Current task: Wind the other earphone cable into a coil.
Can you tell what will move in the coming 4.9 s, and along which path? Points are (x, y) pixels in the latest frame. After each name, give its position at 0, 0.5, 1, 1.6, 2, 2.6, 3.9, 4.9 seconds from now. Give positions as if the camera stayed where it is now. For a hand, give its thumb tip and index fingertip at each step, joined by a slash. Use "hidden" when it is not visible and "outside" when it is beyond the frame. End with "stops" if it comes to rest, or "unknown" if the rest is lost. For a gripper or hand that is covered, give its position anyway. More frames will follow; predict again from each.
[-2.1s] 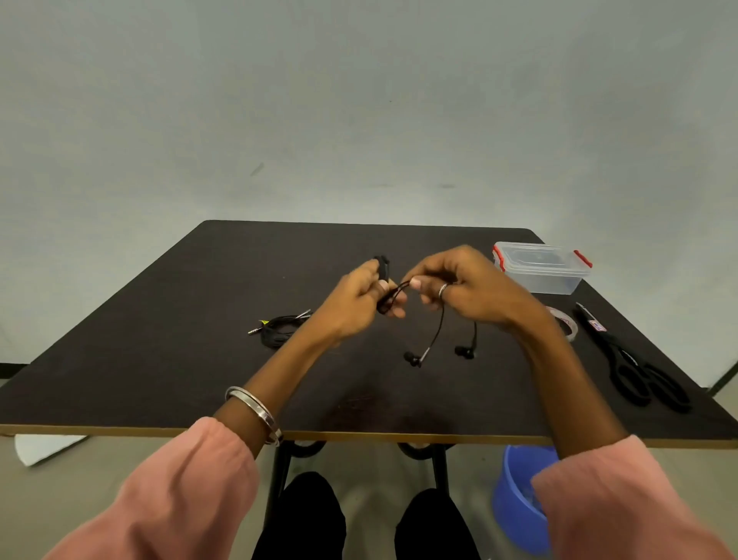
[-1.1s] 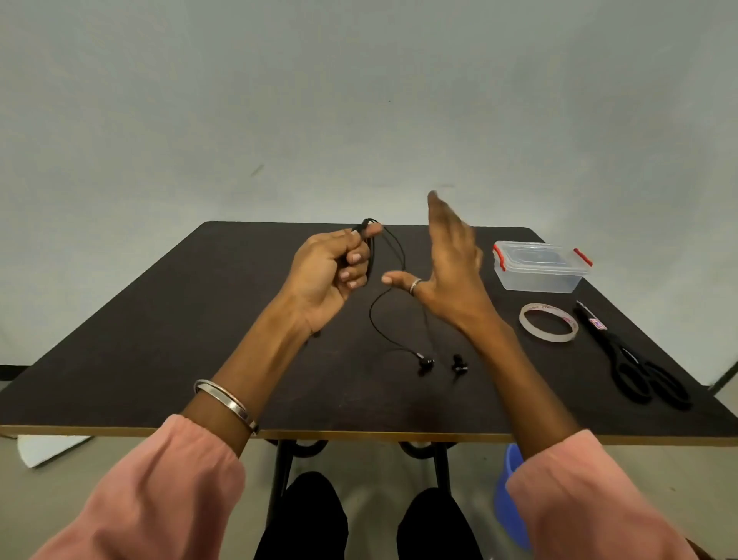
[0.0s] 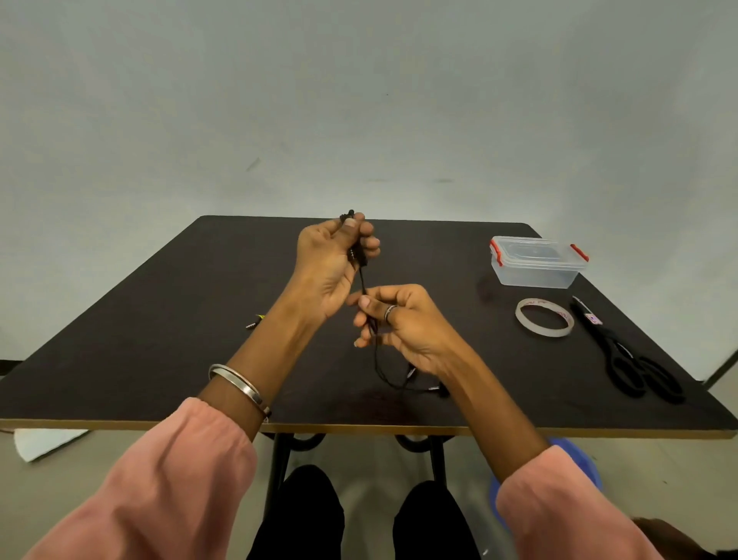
black wired earphones: (360, 259) (383, 292) (389, 282) (385, 297) (393, 308) (389, 316) (382, 313) (406, 320)
left hand: (358, 220)/(369, 220) (377, 280)/(391, 286) (371, 245)/(390, 266) (380, 276)/(390, 296) (385, 285)/(396, 303) (379, 297)/(390, 307) (366, 290)/(380, 308) (394, 292)/(406, 309)
right hand: (360, 302)/(346, 306) (409, 280)/(394, 278) (395, 281)/(385, 270) (387, 296)/(381, 301) (395, 308)/(397, 294) (400, 314)/(405, 279) (414, 346)/(408, 323) (423, 304)/(409, 297)

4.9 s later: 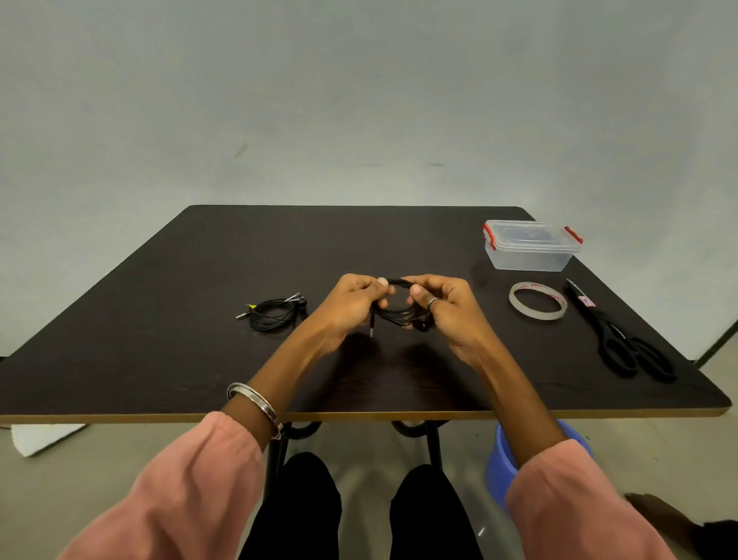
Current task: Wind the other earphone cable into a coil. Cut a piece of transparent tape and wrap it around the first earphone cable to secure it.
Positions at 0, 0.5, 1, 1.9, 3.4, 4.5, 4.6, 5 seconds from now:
black wired earphones: (398, 305) (381, 301) (375, 308) (374, 307) (372, 306) (382, 300) (379, 304) (378, 309)
left hand: (385, 277)/(398, 294) (365, 284)/(365, 293) (358, 283)/(359, 283) (481, 296)/(489, 288) (365, 298)/(359, 294) (355, 301)/(364, 302) (356, 312)/(360, 309) (336, 303)/(366, 297)
right hand: (415, 288)/(401, 282) (391, 287)/(397, 289) (412, 284)/(402, 282) (577, 320)/(549, 296) (385, 318)/(358, 311) (405, 319)/(385, 304) (398, 328)/(384, 313) (411, 305)/(404, 295)

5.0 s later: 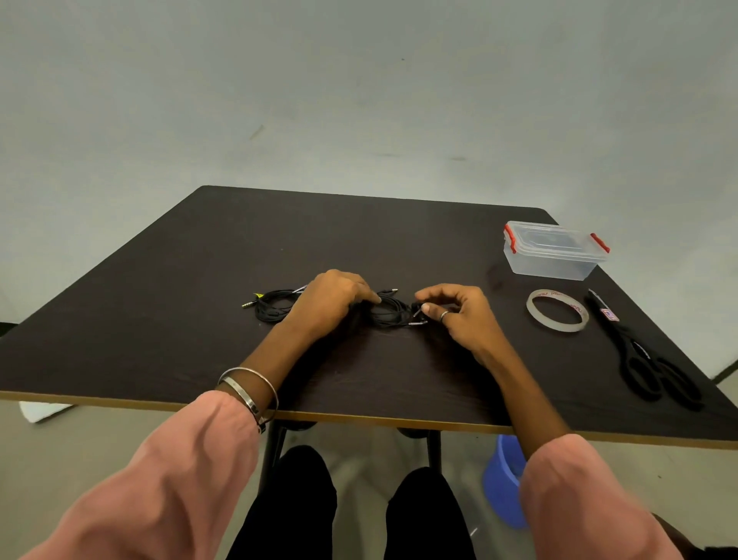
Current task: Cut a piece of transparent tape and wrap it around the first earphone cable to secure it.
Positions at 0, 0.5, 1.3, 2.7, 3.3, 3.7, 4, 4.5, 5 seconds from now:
black wired earphones: (391, 313) (408, 317) stops
roll of transparent tape: (557, 311) (557, 311) (543, 318) (512, 310) (517, 311) (538, 309) (542, 311) (546, 317) (544, 320)
left hand: (346, 300)/(377, 295) (416, 275)/(440, 270) (507, 324)/(510, 306) (493, 321)/(493, 310) (496, 317)/(496, 317) (460, 294)/(467, 305) (462, 297)/(468, 306) (461, 304)/(472, 310) (466, 301)/(474, 304)
right hand: (423, 307)/(417, 296) (540, 292)/(521, 279) (532, 331)/(532, 328) (515, 324)/(502, 309) (517, 323)/(506, 315) (556, 335)/(546, 322) (530, 318)/(533, 320) (554, 316)/(561, 305) (660, 359)/(678, 354)

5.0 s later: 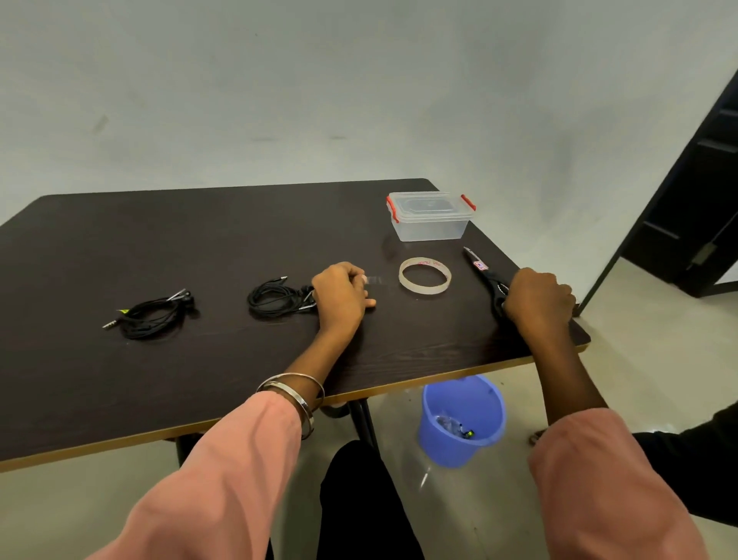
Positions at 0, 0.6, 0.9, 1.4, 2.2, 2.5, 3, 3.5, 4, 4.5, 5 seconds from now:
black-handled scissors: (495, 285) (449, 251) (446, 277) (418, 266) (413, 259) (423, 252) (474, 249) (470, 293) (479, 302) stops
piece of transparent tape: hidden hidden hidden hidden (371, 277) (369, 274) (359, 270) (347, 265) (289, 268) (262, 259) (302, 240)
left hand: (354, 274)/(362, 275) (355, 271)/(362, 274) (353, 272)/(363, 272) (358, 276)/(366, 273) (360, 283)/(366, 273) (355, 276)/(362, 272) (350, 270)/(364, 271) (339, 267)/(349, 252) (283, 269)/(297, 252) (248, 267)/(252, 261) (269, 294)/(262, 289)
right hand: (515, 292)/(528, 286) (460, 283)/(472, 221) (475, 299)/(462, 231) (453, 271)/(429, 215) (451, 228)/(433, 212) (462, 250)/(450, 206) (473, 276)/(503, 243) (470, 310)/(492, 297) (287, 263)/(285, 276) (258, 257)/(259, 258) (291, 245)/(288, 250)

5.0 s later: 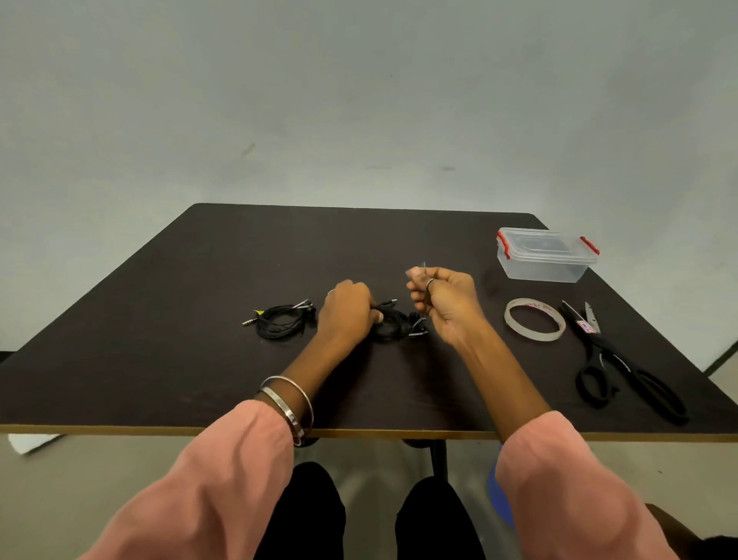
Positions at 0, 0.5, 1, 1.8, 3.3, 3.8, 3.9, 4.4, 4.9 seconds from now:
black wired earphones: (394, 323) (396, 324) (395, 329) (404, 320) (411, 325) (418, 328) stops
piece of transparent tape: (422, 269) (425, 279) (389, 311) (398, 295) (411, 298) (416, 308) stops
left hand: (379, 315)/(372, 310) (391, 336)/(388, 324) (377, 334)/(373, 328) (396, 298)/(401, 301) (406, 297)/(408, 300) (411, 306)/(414, 292) (416, 313)/(418, 297) (410, 314)/(412, 308) (407, 310)/(413, 314)
right hand: (411, 273)/(407, 277) (416, 284)/(410, 285) (396, 305)/(388, 307) (408, 289)/(402, 287) (412, 316)/(411, 293) (411, 321)/(412, 301) (413, 321)/(414, 306) (413, 323)/(421, 297) (422, 319)/(420, 284)

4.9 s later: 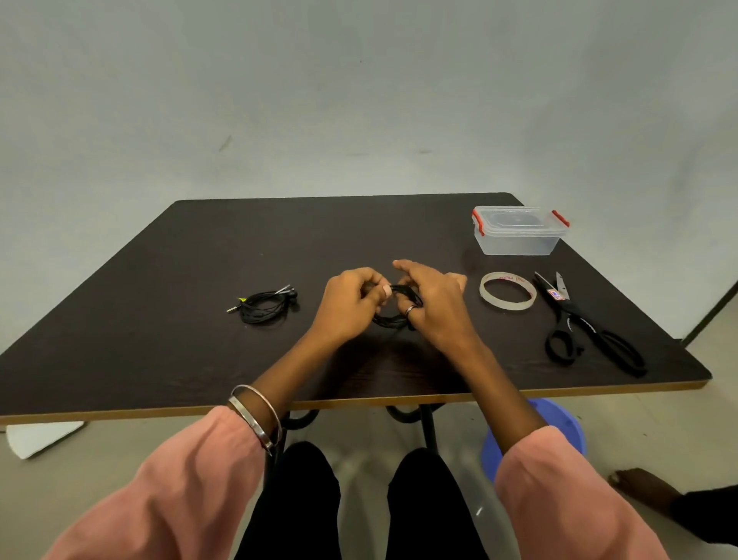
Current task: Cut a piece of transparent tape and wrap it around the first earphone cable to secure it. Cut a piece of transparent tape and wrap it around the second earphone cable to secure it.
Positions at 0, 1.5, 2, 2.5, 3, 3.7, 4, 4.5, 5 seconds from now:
black wired earphones: (395, 307) (397, 309) (390, 302) (396, 308) (381, 308) (367, 307) stops
piece of transparent tape: (390, 289) (394, 280) (387, 279) (398, 284) (372, 289) (363, 293) stops
left hand: (383, 286)/(389, 290) (393, 286)/(389, 281) (382, 280)/(382, 278) (392, 287)/(392, 281) (361, 289)/(365, 293) (463, 291)/(454, 272) (471, 300)/(466, 292) (464, 285)/(463, 290) (448, 291)/(454, 299)
right hand: (398, 294)/(394, 261) (400, 278)/(403, 250) (412, 285)/(417, 255) (398, 289)/(401, 289) (388, 287)/(385, 290) (519, 269)/(510, 271) (505, 300)/(509, 290) (511, 301)/(505, 295) (522, 306)/(509, 300)

